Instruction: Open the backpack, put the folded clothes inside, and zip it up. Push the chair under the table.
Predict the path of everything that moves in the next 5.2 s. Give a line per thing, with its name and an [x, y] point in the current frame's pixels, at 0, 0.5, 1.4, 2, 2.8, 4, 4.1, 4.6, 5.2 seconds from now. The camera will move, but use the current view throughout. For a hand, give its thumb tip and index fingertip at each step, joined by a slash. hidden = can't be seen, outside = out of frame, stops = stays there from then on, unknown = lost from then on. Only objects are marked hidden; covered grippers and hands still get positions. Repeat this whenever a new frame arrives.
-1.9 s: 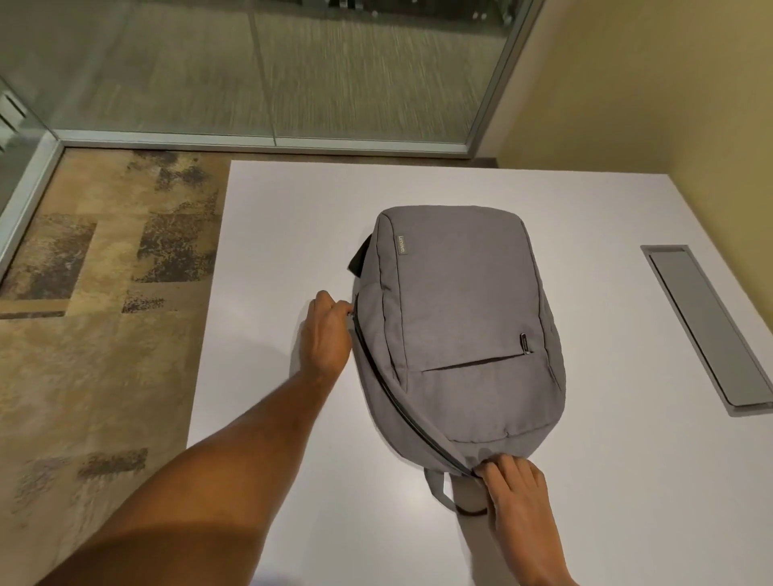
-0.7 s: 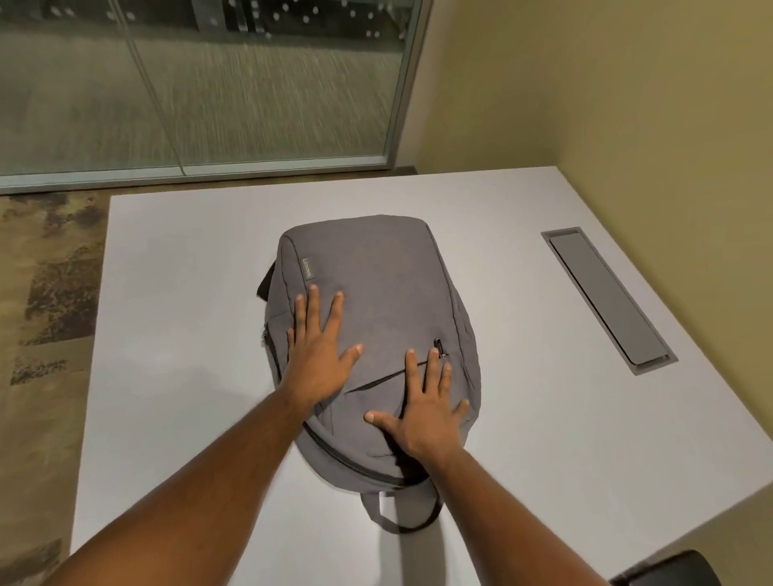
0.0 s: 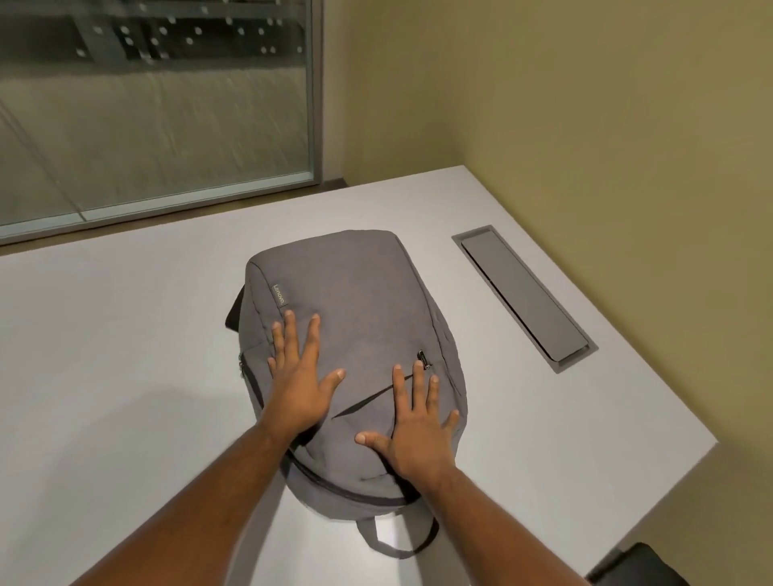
gray backpack: [351, 369] [447, 320] [511, 293] [518, 291] [513, 288] stops
black office chair: [640, 568] [640, 568] [640, 568] [640, 568] [640, 568] [640, 568] [640, 568] outside outside
left hand: [342, 368]/[312, 315] [445, 322]/[424, 275] [513, 298]/[496, 253] [506, 345]/[505, 308] [564, 496]/[559, 435] outside outside outside outside
right hand: [358, 431]/[401, 366] [458, 373]/[492, 323] [529, 337]/[557, 295] [546, 359]/[570, 337] [623, 517]/[655, 476] outside outside unknown

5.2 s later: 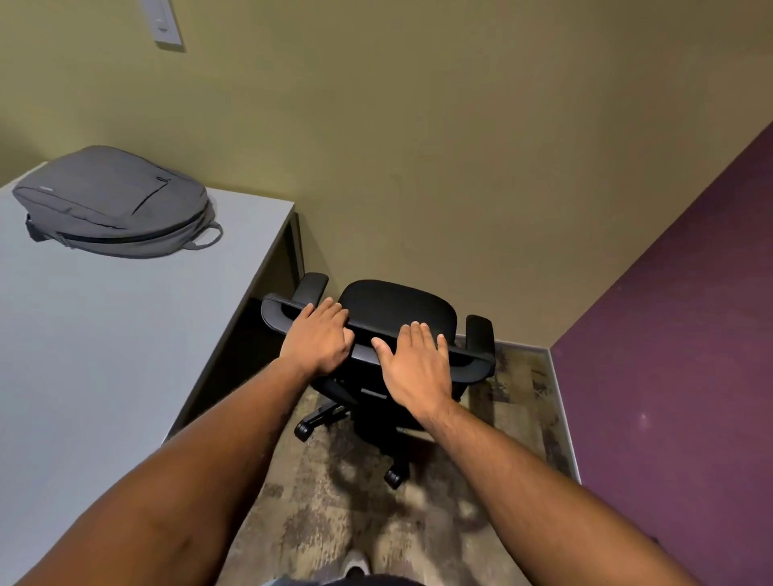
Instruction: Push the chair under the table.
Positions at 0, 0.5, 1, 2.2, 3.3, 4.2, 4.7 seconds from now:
black office chair: [380, 356] [374, 368] [360, 406] [342, 452] [346, 435] [269, 455] [234, 449]
left hand: [348, 327]/[345, 308] [348, 340]/[342, 325] [333, 389]/[324, 364] [313, 443]/[314, 423] [318, 478]/[301, 455] [224, 490]/[237, 499] [179, 485]/[196, 494]
right hand: [377, 339]/[409, 325] [379, 353]/[409, 338] [368, 402]/[399, 377] [367, 464]/[398, 433] [370, 429]/[366, 400] [271, 418]/[251, 399] [228, 409]/[206, 391]

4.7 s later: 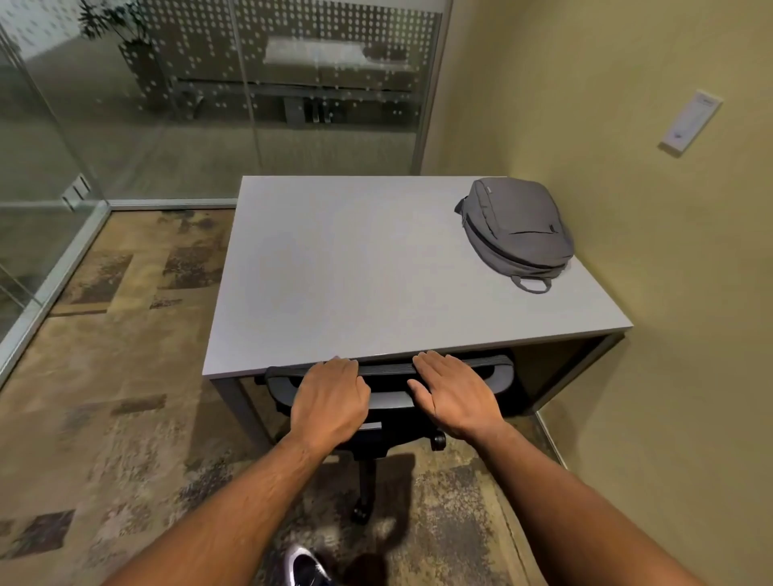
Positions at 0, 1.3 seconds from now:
black office chair: [386, 401] [385, 359]
left hand: [352, 376]/[350, 392] [352, 361]/[353, 364]
right hand: [411, 378]/[416, 357] [412, 331]/[416, 327]

